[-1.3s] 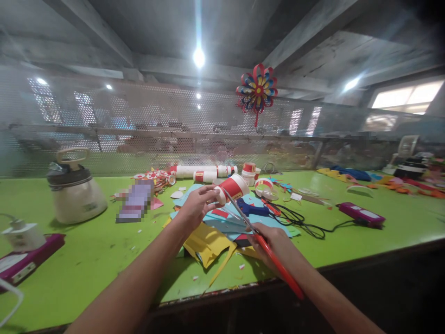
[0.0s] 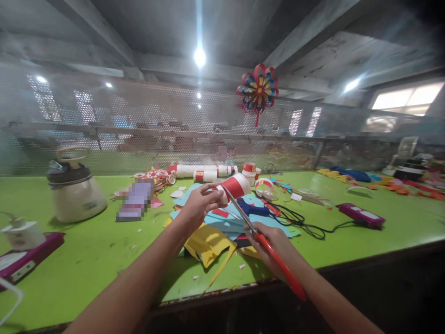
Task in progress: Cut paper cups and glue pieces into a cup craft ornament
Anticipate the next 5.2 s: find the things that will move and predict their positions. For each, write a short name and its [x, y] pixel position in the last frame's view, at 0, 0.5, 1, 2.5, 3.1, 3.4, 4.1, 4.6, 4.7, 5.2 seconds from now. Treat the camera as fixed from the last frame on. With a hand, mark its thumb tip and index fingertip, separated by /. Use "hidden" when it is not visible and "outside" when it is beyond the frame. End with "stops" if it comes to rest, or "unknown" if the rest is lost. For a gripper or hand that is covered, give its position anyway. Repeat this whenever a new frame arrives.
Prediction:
left hand: [225, 192]/[223, 186] [223, 189]/[223, 187] [226, 193]/[225, 188] [228, 196]/[230, 187] [225, 192]/[227, 186] [227, 196]/[228, 187] [226, 194]/[228, 188] [229, 198]/[231, 190] [229, 199]/[229, 189] [229, 204]/[229, 194]
right hand: [251, 236]/[245, 235] [250, 238]/[247, 239] [253, 239]/[246, 238] [253, 237]/[248, 238] [254, 243]/[251, 244] [254, 238]/[251, 241] stops

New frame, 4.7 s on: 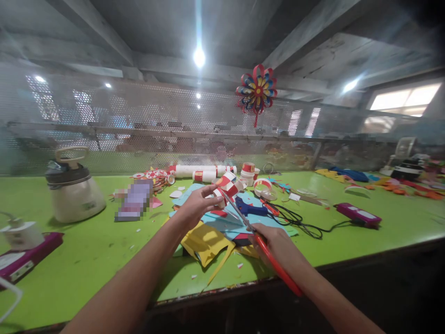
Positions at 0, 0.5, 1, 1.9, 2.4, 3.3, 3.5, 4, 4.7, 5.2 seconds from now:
red-handled scissors: [255, 236] [255, 235] [251, 221] [233, 218] [233, 220] [236, 220] [234, 222] [236, 225] stops
red and white paper cup: [228, 186] [232, 191] [228, 198] stops
small paper cup base: hidden [218, 202] [211, 189] [200, 177] [203, 178] [204, 184] [203, 187] stops
left hand: [226, 199]/[227, 189] [226, 203]/[227, 194] [214, 187]/[212, 180] [202, 179]/[201, 168] [205, 178]/[201, 168] [205, 183]/[207, 178] [202, 186]/[205, 183] [205, 186]/[210, 184] stops
right hand: [255, 237]/[248, 236] [253, 238]/[248, 238] [242, 221]/[238, 218] [232, 216]/[224, 209] [234, 219]/[224, 211] [241, 224]/[228, 211] [240, 227]/[227, 214] [238, 232]/[229, 216] stops

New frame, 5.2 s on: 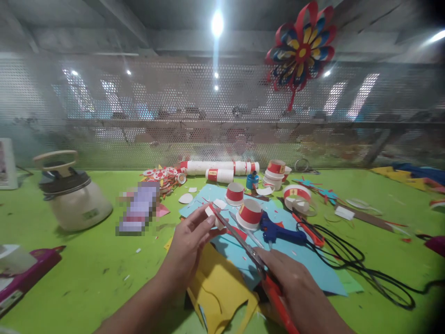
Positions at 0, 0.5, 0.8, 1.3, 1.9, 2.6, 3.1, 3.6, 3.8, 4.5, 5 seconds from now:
left hand: [217, 216]/[221, 205] [212, 213]/[214, 202] [214, 214]/[214, 202] [214, 215]/[217, 205] [215, 215]/[218, 207] [210, 214]/[215, 205] [215, 216]/[218, 208] [213, 216]/[214, 203] [214, 218]/[212, 202] [212, 214]/[214, 202] [215, 217]/[216, 207]
right hand: [267, 283]/[249, 253] [261, 280]/[247, 251] [264, 283]/[247, 254] [262, 281]/[247, 257] [260, 283]/[249, 270] [265, 286]/[248, 256] [262, 284]/[248, 267] [260, 285]/[245, 259] [260, 287]/[247, 259] [259, 285]/[252, 277] [263, 288]/[247, 265]

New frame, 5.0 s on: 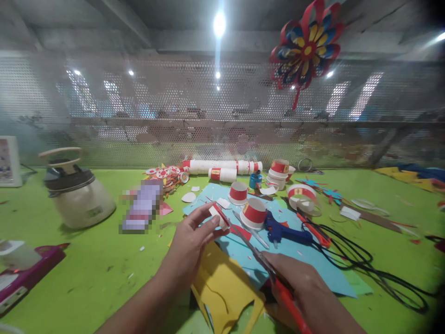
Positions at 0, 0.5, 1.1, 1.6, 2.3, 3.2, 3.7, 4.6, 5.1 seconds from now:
right hand: [270, 288]/[253, 265] [271, 287]/[257, 274] [271, 288]/[253, 257] [271, 287]/[256, 271] [269, 285]/[252, 261] [270, 287]/[253, 261] [266, 285]/[256, 274] [268, 284]/[253, 268] [271, 284]/[254, 263]

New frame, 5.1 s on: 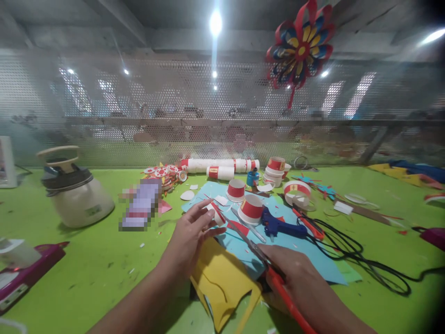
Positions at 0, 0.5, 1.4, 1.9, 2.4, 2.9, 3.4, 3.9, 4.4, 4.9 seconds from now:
right hand: [267, 274]/[251, 255] [266, 275]/[250, 252] [267, 280]/[249, 251] [264, 274]/[255, 267] [270, 279]/[251, 249] [265, 275]/[254, 265] [269, 279]/[251, 250] [263, 277]/[252, 260] [270, 278]/[250, 250] [261, 275]/[253, 267]

